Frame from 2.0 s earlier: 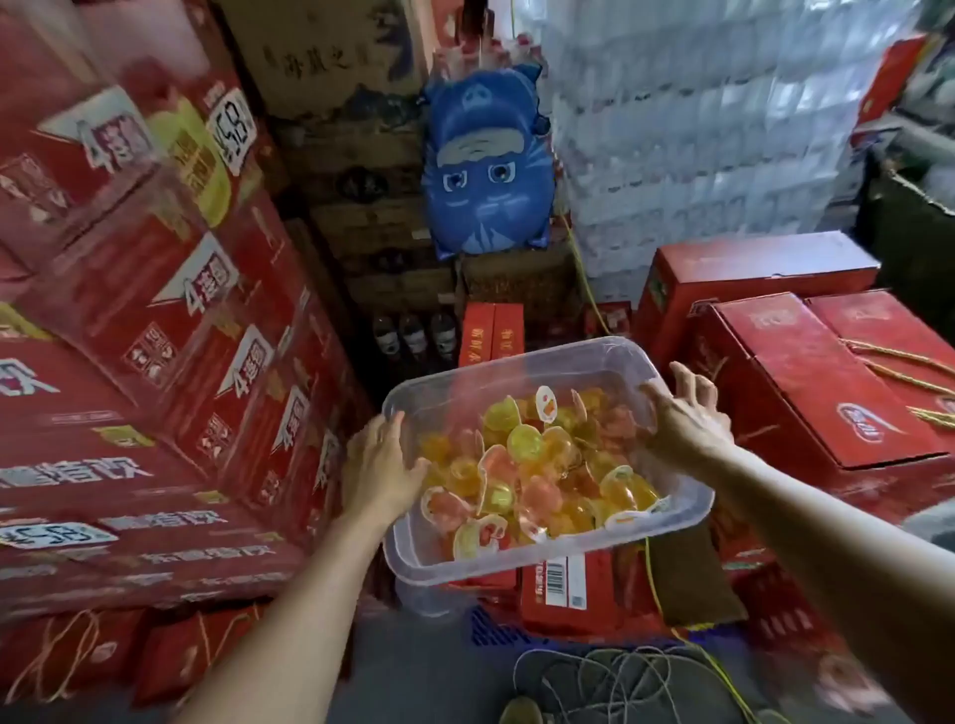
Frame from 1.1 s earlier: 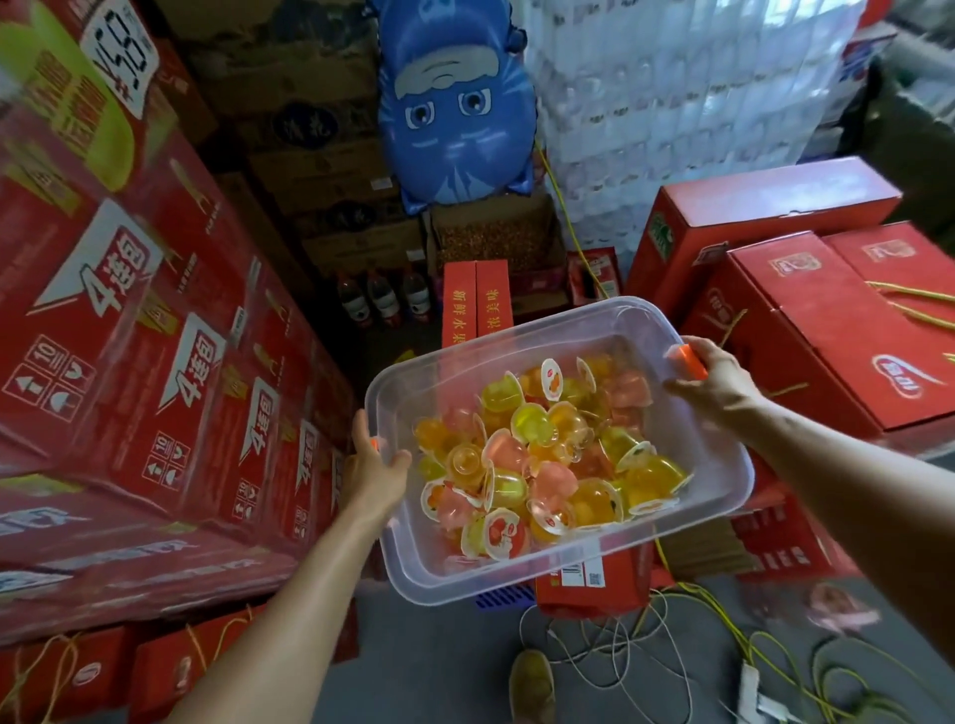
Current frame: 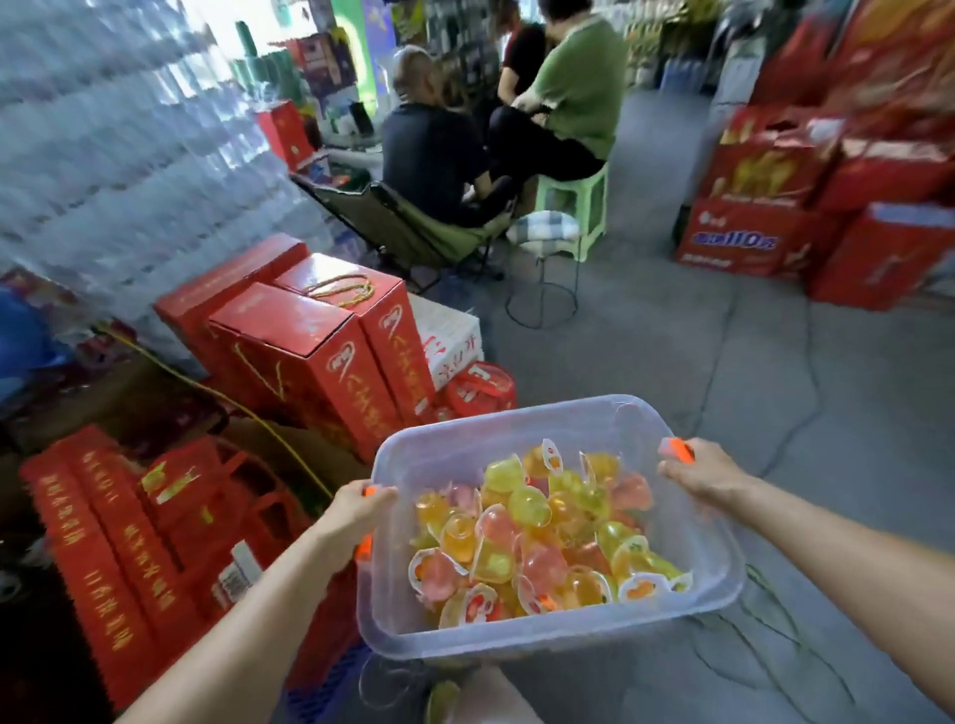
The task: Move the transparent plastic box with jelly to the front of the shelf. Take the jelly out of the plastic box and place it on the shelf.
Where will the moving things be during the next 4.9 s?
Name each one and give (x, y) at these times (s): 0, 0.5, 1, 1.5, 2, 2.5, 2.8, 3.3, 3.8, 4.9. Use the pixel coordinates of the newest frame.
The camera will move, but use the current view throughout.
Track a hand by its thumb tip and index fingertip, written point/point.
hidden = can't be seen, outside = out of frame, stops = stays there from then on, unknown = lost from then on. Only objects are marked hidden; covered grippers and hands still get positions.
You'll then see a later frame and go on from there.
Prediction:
transparent plastic box of jelly cups: (545, 530) (733, 451) (843, 321) outside outside outside outside outside outside outside
left hand: (400, 496)/(396, 503) (596, 396)/(588, 402) (724, 274)/(717, 275) (859, 229)/(851, 235) outside outside outside outside outside outside
right hand: (662, 466)/(670, 467) (862, 458)/(867, 473) outside outside outside outside outside outside outside outside

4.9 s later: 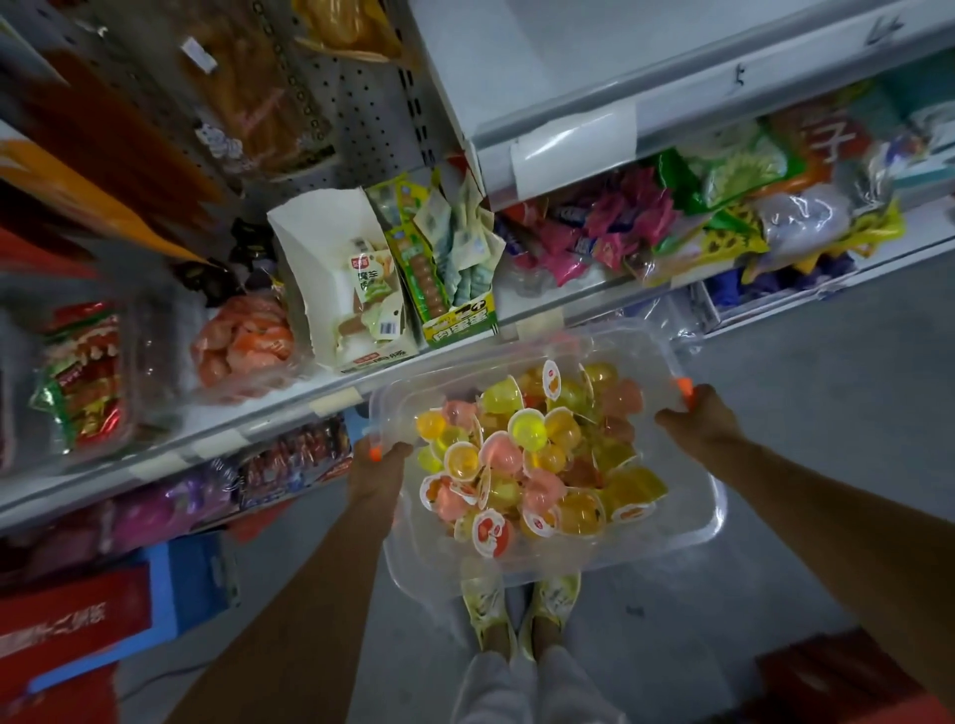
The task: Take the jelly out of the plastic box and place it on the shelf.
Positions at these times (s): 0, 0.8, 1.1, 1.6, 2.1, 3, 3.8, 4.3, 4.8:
green jelly cup: hidden (522, 425) (530, 425) (472, 405) (579, 264) hidden hidden hidden hidden
green jelly cup: hidden hidden (479, 494) (401, 443) (405, 338) hidden hidden hidden hidden
left hand: (407, 446)/(386, 439) (468, 516)/(488, 473) (499, 521)/(481, 467) (440, 467)/(428, 410) (424, 272)/(384, 170) unknown
right hand: (661, 416)/(684, 406) (511, 435)/(530, 397) (524, 427)/(539, 399) (487, 400)/(486, 385) (583, 301)/(580, 199) unknown

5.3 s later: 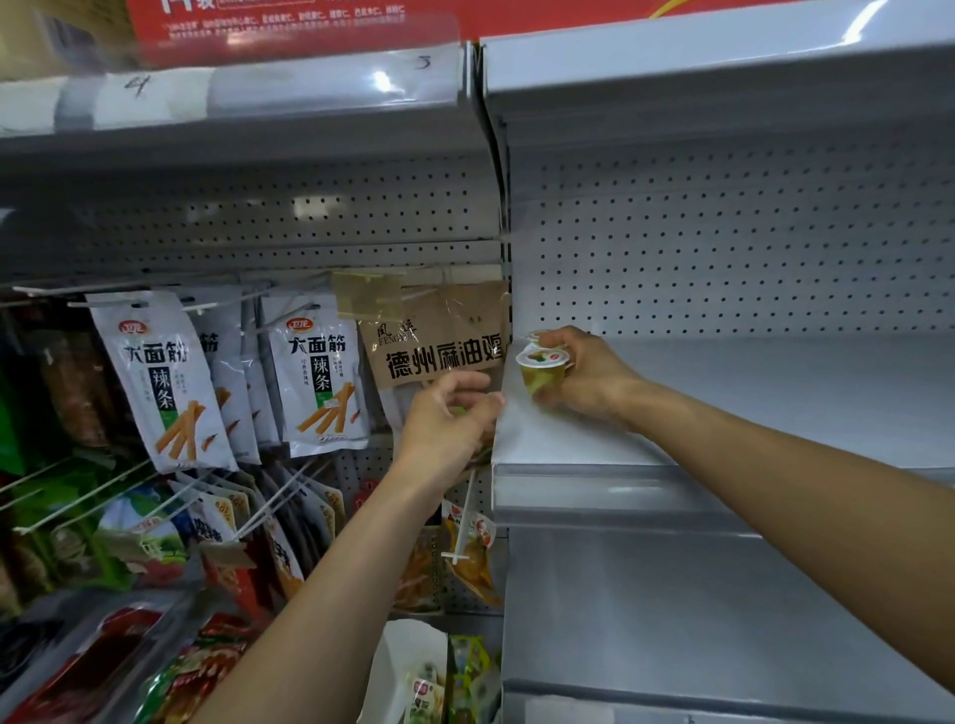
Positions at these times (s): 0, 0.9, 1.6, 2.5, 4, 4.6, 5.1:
orange jelly cup: outside outside outside outside (595, 394) stops
green jelly cup: outside outside outside outside (499, 401) (529, 401) (528, 408)
left hand: (503, 392)/(495, 378) outside/(431, 689) outside outside (528, 402)/(500, 370) (565, 411)/(522, 375) (508, 426)/(516, 373)
right hand: (532, 402)/(535, 341) (511, 685)/(494, 643) outside outside (579, 403)/(580, 370) (530, 432)/(511, 374) (532, 431)/(516, 379)

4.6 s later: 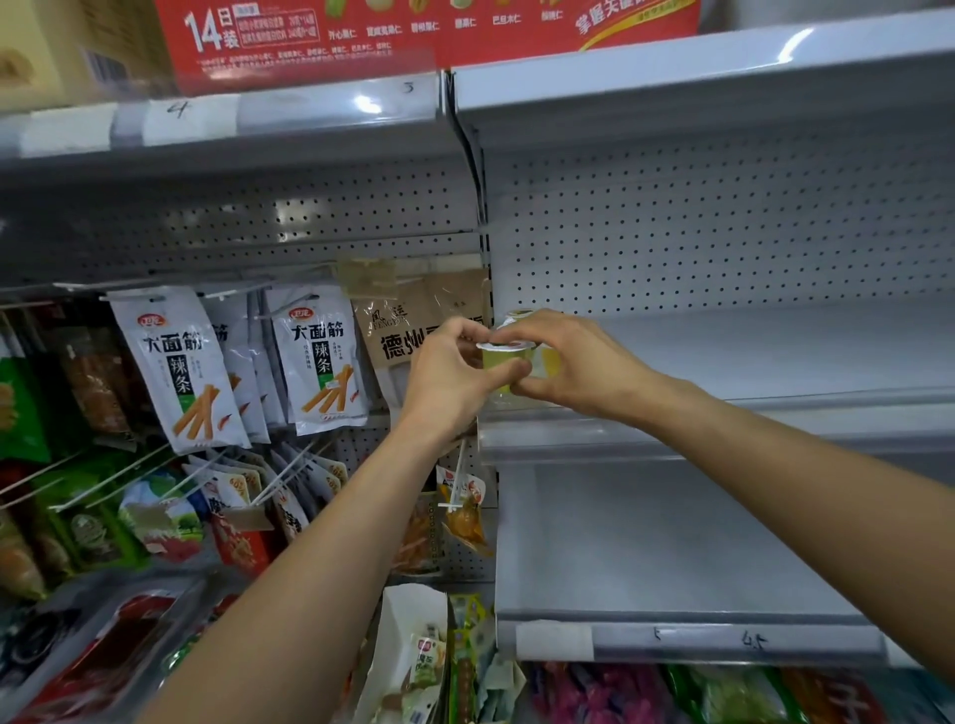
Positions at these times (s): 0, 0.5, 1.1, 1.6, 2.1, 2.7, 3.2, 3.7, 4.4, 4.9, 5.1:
pink jelly cup: hidden hidden hidden hidden outside outside outside (497, 610) (591, 273) (568, 315) (568, 317)
orange jelly cup: hidden hidden hidden hidden hidden outside outside (434, 594) (508, 281) (517, 288) (518, 290)
left hand: (533, 363)/(497, 337) (489, 382)/(494, 340) (466, 396)/(474, 363) outside outside outside outside/(414, 717) (459, 595)/(423, 571) (528, 273)/(503, 254) (531, 287)/(516, 269) (532, 293)/(517, 273)
right hand: (506, 382)/(488, 336) (508, 385)/(494, 344) (510, 387)/(503, 353) outside outside outside outside (479, 623)/(510, 586) (579, 290)/(587, 243) (561, 335)/(561, 307) (561, 338)/(563, 308)

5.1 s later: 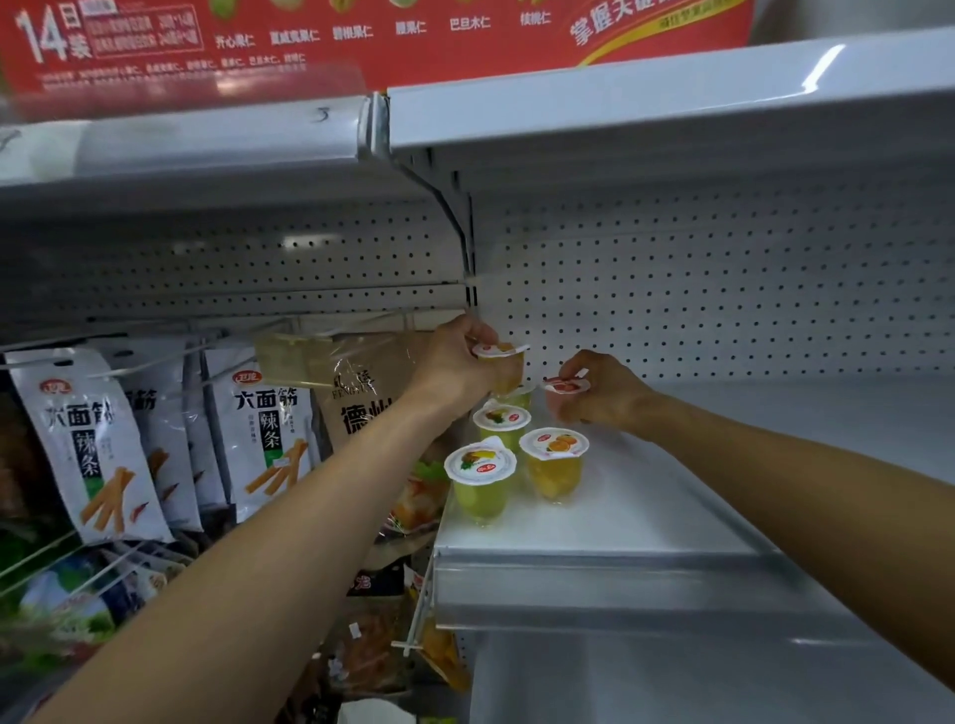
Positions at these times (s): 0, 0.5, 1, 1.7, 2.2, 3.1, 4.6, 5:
orange jelly cup: (501, 366) (522, 361) (580, 380) (576, 415) stops
orange jelly cup: hidden hidden hidden hidden hidden hidden outside (628, 498)
orange jelly cup: hidden hidden hidden hidden hidden hidden outside (447, 540)
left hand: (519, 371)/(501, 345) (545, 361)/(523, 339) (560, 371)/(549, 342) (508, 394)/(508, 378) (448, 617)/(446, 584) outside outside/(422, 703) (491, 547)/(473, 492)
right hand: (557, 420)/(560, 381) (550, 388)/(545, 323) (569, 400)/(573, 359) (566, 436)/(568, 398) (628, 618)/(612, 559) outside outside (604, 527)/(621, 482)

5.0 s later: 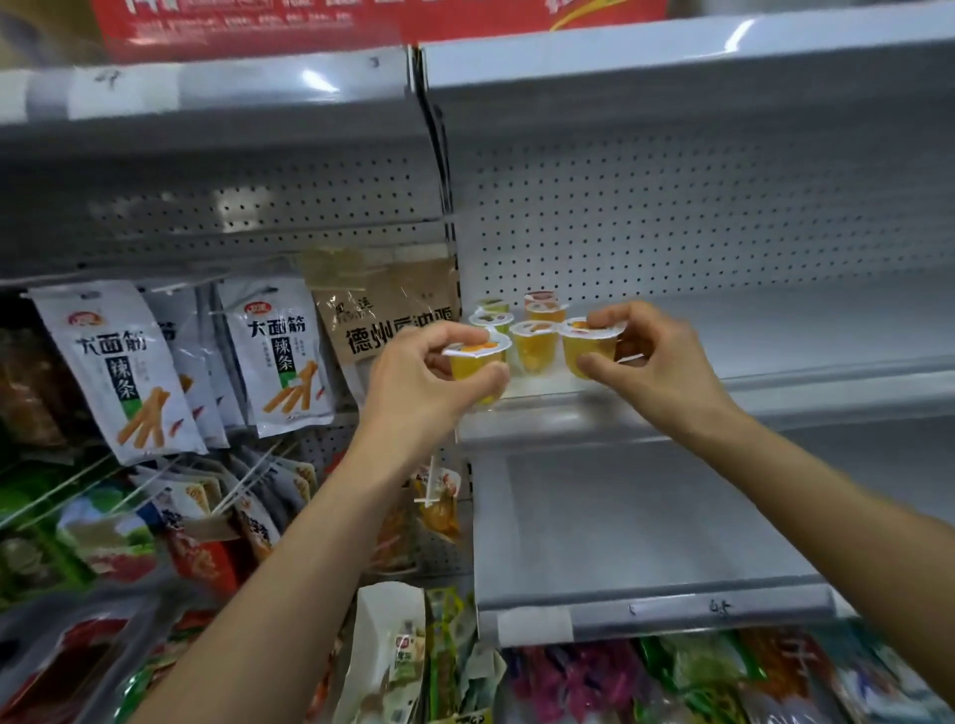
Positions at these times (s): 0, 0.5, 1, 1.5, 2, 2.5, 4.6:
orange jelly cup: (477, 366) (492, 337) (507, 332) (579, 260) (604, 288) (593, 300) hidden
left hand: (508, 364)/(493, 335) (519, 333)/(500, 309) (534, 325)/(515, 301) (596, 260)/(573, 247) (547, 284)/(540, 271) (551, 294)/(541, 282) outside
right hand: (576, 360)/(587, 328) (564, 367)/(568, 336) (568, 368)/(575, 337) (571, 298)/(567, 251) (593, 306)/(596, 278) (585, 315)/(586, 287) outside

